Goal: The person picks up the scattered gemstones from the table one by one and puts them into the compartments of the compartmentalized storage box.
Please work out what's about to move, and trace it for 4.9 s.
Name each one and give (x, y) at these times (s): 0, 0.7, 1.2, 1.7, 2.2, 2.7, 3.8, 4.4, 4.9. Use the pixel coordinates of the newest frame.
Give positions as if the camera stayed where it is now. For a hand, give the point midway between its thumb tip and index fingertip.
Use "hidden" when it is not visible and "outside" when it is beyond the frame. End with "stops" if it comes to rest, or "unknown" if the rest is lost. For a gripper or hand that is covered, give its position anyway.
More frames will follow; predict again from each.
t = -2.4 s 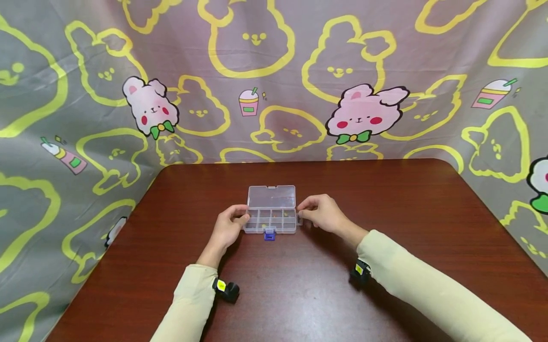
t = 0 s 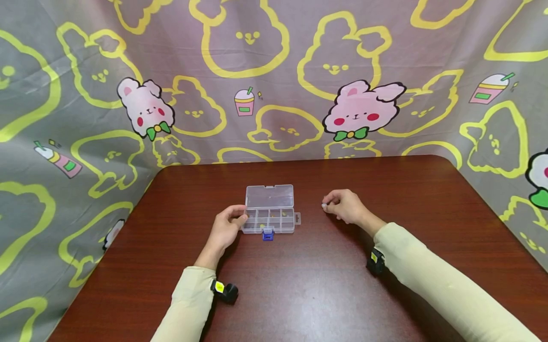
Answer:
white round gemstone: (325, 206) (325, 209) (324, 211) (320, 214) (308, 215) (292, 215) (274, 219) (277, 224) (277, 224)
right hand: (324, 208) (325, 211) (325, 213) (320, 216) (307, 216) (292, 217) (273, 220) (281, 215) (299, 212)

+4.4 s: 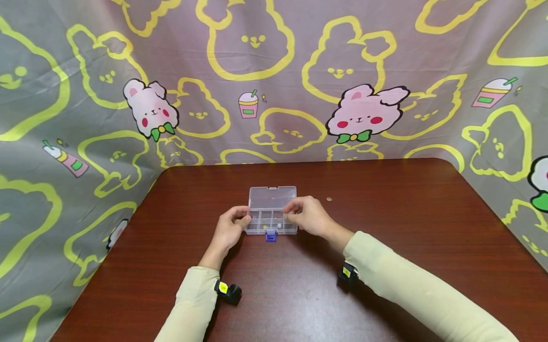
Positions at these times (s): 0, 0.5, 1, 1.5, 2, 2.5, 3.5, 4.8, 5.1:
tan round gemstone: (329, 199) (329, 199) (329, 199) (329, 199) (329, 199) (329, 200) (331, 201) (322, 214) (317, 217)
right hand: (284, 216) (303, 213) (327, 210) (332, 204) (330, 200) (328, 201) (330, 201) (322, 214) (316, 217)

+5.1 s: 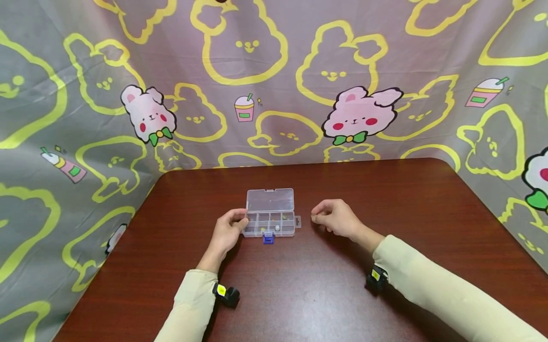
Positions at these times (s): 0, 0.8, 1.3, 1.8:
tan round gemstone: (313, 219) (294, 224) (285, 225) (288, 227)
right hand: (312, 219) (293, 224) (285, 225) (287, 223)

